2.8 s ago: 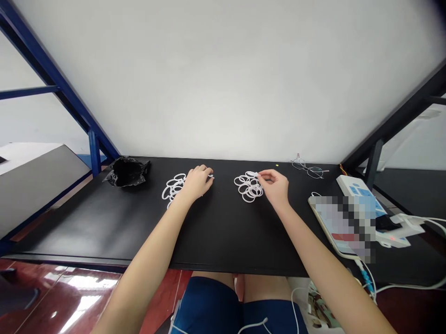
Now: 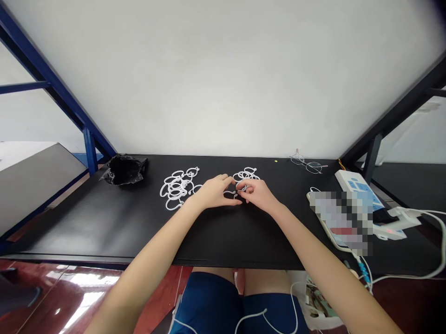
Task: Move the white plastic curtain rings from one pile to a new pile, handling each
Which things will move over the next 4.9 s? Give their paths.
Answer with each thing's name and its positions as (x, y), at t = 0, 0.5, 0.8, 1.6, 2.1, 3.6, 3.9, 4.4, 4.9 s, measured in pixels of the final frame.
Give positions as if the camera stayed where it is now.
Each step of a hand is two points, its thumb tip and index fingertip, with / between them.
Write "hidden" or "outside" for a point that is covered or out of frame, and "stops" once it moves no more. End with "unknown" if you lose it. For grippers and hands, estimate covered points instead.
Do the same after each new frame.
white plastic curtain ring: (231, 195) (228, 192) (229, 190) (233, 190) (234, 191) (237, 186) (255, 172) stops
white plastic curtain ring: (198, 189) (198, 189) (198, 189) (198, 189) (198, 189) (198, 189) (201, 189) (206, 190) (210, 190)
left hand: (239, 203)/(235, 188) (230, 198)/(231, 191) (231, 198)/(236, 190) (240, 200)/(240, 190) (243, 199)/(245, 195) (239, 193)/(238, 182) (215, 177)/(219, 172) (202, 186)/(207, 185) (206, 187)/(210, 187)
right hand: (240, 192)/(238, 192) (239, 193)/(237, 189) (237, 190)/(237, 189) (237, 188)/(237, 188) (238, 189)/(239, 191) (242, 180)/(242, 182) (260, 170)/(259, 171) (264, 173)/(266, 173) (262, 170)/(264, 175)

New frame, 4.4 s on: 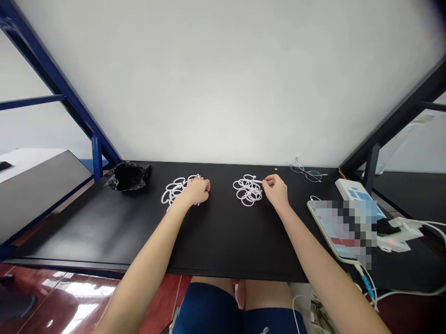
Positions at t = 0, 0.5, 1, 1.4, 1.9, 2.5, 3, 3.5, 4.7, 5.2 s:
white plastic curtain ring: (206, 197) (210, 197) (228, 192) (232, 191) (231, 196) (230, 196) (230, 196) (241, 182) hidden hidden
left hand: (202, 193)/(207, 192) (206, 194)/(209, 194) (230, 187)/(232, 191) (232, 184)/(233, 186) (237, 190)/(234, 198) (233, 188)/(229, 202) (228, 184)/(231, 195) (223, 176)/(227, 178) (202, 182)/(201, 179) (208, 182)/(212, 180)
right hand: (263, 181)/(265, 181) (261, 178)/(263, 183) (229, 203)/(232, 195) (231, 198)/(243, 203) (227, 204)/(232, 212) (226, 206)/(233, 216) (228, 202)/(227, 203) (246, 188)/(245, 190) stops

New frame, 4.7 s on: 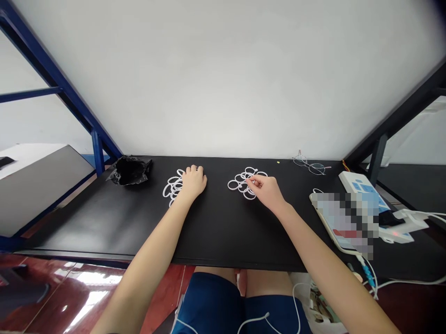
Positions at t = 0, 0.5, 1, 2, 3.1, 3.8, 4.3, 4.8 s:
white plastic curtain ring: hidden hidden (235, 185) (228, 194) (230, 187) stops
left hand: (203, 176)/(202, 172) (210, 176)/(213, 174) (239, 183)/(235, 181) (234, 176)/(224, 189) (234, 174)/(233, 182) (238, 190)/(238, 182) (238, 192)/(239, 185) (238, 192)/(239, 186)
right hand: (246, 180)/(248, 186) (246, 179)/(248, 186) (236, 191)/(242, 193) (233, 198)/(229, 194) (235, 189)/(232, 189) (240, 185)/(238, 186) (239, 186)/(238, 188) (239, 187)/(239, 190)

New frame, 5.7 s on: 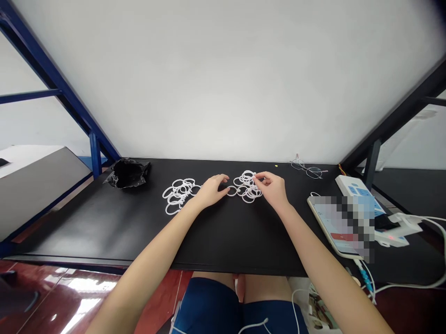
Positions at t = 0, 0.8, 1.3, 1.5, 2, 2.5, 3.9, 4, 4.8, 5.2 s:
white plastic curtain ring: hidden hidden hidden (203, 191) (213, 179) (235, 193) (235, 190) (234, 190) (235, 190) (256, 177)
left hand: (229, 189)/(230, 181) (204, 185)/(210, 180) (198, 190)/(205, 184) (200, 188)/(208, 184) (211, 176)/(212, 173) (235, 191)/(240, 175) (241, 199)/(242, 189) (241, 199)/(242, 189) (240, 198)/(243, 186) (235, 188)/(235, 179)
right hand: (254, 178)/(254, 180) (248, 184)/(248, 186) (249, 183)/(248, 186) (248, 183)/(248, 186) (248, 183)/(248, 187) (239, 188)/(237, 184) (242, 189)/(240, 188) (241, 189)/(239, 187) (239, 190)/(239, 187) (257, 174)/(260, 174)

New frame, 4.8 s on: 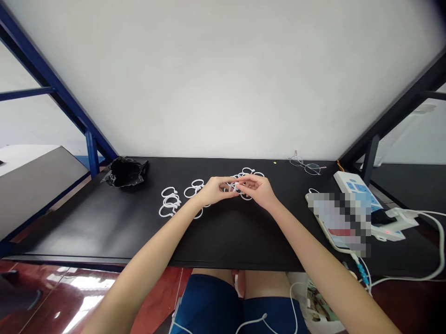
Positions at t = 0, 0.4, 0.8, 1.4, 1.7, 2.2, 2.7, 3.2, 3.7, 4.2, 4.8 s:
white plastic curtain ring: (233, 186) (254, 173) (254, 176) hidden hidden hidden hidden hidden hidden hidden hidden
white plastic curtain ring: (198, 184) (198, 184) hidden hidden hidden (202, 184) (221, 176) (228, 181) (229, 182) (226, 184) (227, 188)
left hand: (238, 195)/(241, 183) (233, 185)/(233, 176) (223, 178)/(223, 170) (201, 176)/(209, 170) (198, 182)/(202, 181) (198, 185)/(202, 183) (222, 169)/(222, 169) (227, 175)/(228, 173) (228, 175)/(230, 174) (235, 182)/(233, 182) (231, 178)/(226, 194)
right hand: (237, 187)/(237, 184) (255, 170)/(258, 171) (257, 176)/(259, 177) (258, 175)/(259, 177) (257, 176)/(256, 178) (256, 176)/(255, 178) (240, 182)/(241, 183) (233, 191)/(233, 191) (232, 188)/(233, 194) (229, 193)/(228, 196) (224, 199)/(227, 202)

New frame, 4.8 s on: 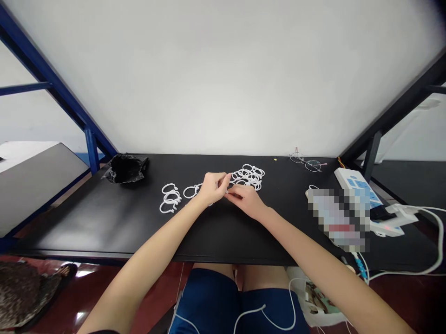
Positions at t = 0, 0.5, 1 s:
white plastic curtain ring: (227, 185) (227, 185) (246, 165)
left hand: (231, 175)/(226, 190) (232, 177)/(225, 191) (223, 167)/(226, 172)
right hand: (225, 195)/(227, 198) (225, 195)/(226, 198) (248, 173)/(249, 176)

